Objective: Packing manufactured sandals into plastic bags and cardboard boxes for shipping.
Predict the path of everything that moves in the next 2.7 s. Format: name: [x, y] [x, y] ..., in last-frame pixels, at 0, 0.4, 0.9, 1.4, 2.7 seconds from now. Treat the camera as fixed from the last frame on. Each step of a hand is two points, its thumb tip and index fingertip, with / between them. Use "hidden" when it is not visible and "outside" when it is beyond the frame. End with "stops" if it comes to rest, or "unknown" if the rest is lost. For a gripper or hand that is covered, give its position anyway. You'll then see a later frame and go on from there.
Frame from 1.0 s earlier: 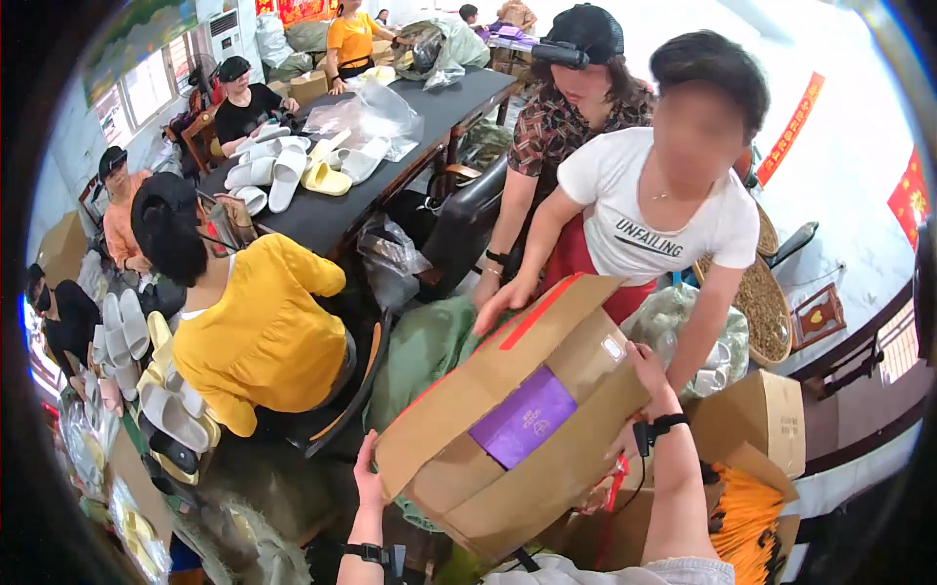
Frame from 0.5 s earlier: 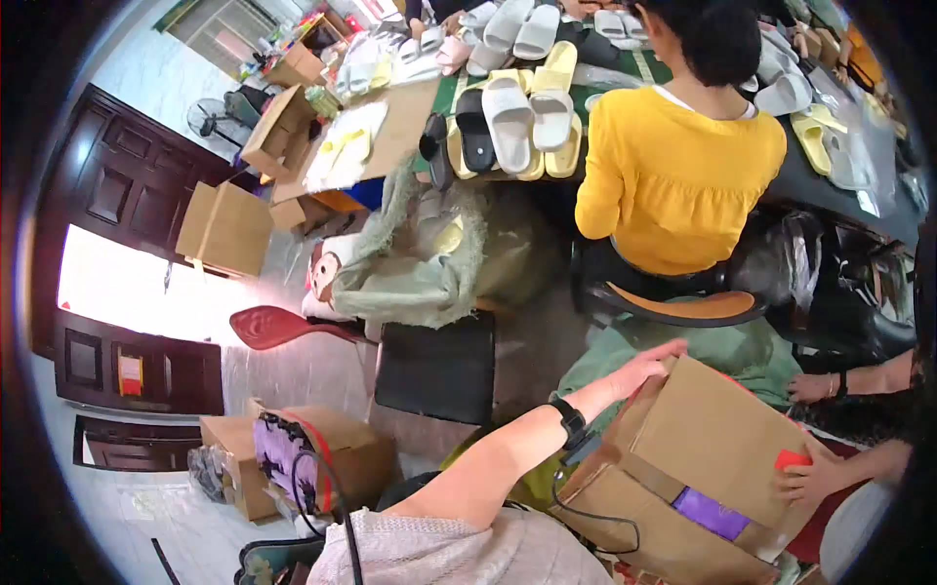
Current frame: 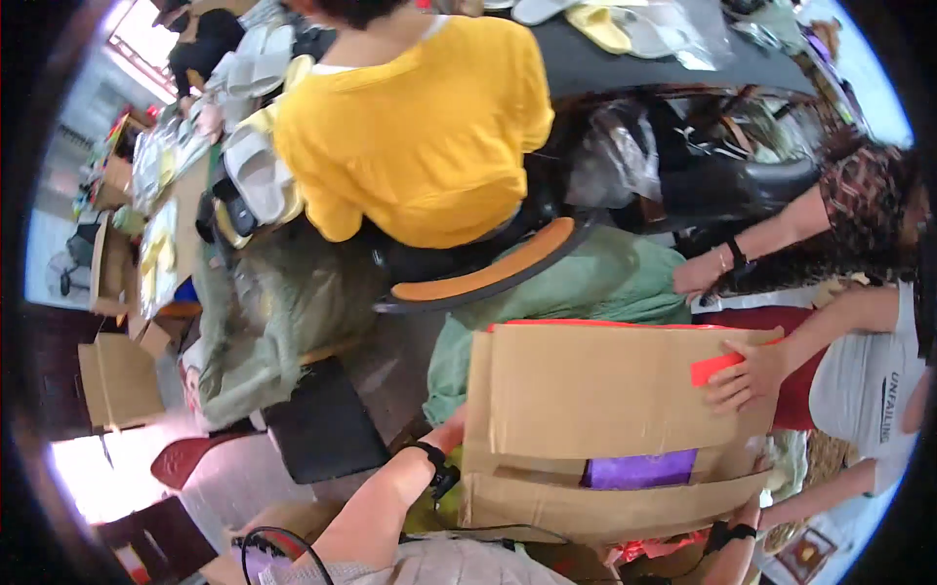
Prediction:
cardboard box containing purple bags: [615, 427] [610, 433] [532, 458] [533, 444] [558, 468]
right hand: [740, 442]/[720, 434] [734, 463]/[714, 456] [404, 427]/[394, 419] [647, 525]/[664, 505] [676, 545]/[707, 522]

